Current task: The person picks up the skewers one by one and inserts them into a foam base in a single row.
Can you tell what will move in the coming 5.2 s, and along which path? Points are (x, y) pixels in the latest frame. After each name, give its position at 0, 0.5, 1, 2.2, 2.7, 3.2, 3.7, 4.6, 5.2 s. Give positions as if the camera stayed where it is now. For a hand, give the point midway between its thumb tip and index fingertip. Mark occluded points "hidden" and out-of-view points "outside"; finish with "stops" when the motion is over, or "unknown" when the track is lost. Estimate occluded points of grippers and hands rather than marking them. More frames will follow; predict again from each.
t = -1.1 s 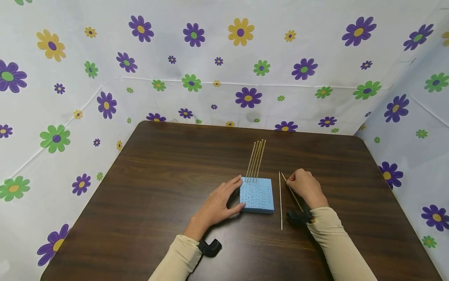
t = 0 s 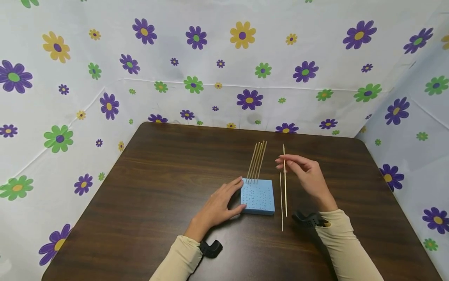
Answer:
thin wooden skewer: (285, 180) (281, 156) (269, 155) (265, 161) stops
thin wooden skewer: (281, 202) (281, 202) (281, 202) (281, 202) (281, 202) (281, 202) (281, 202) (290, 199) (286, 182)
right hand: (285, 161) (274, 165) (263, 173) (261, 177) (261, 177) (267, 176) (287, 185) (289, 193) (282, 172)

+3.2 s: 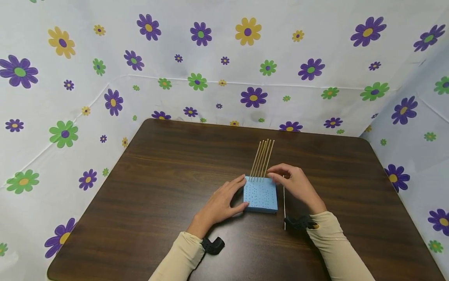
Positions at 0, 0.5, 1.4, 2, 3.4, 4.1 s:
thin wooden skewer: (284, 201) (284, 201) (293, 199) (289, 181) (277, 157) (272, 160)
right hand: (270, 174) (290, 184) (292, 192) (285, 171) (272, 171) (269, 173)

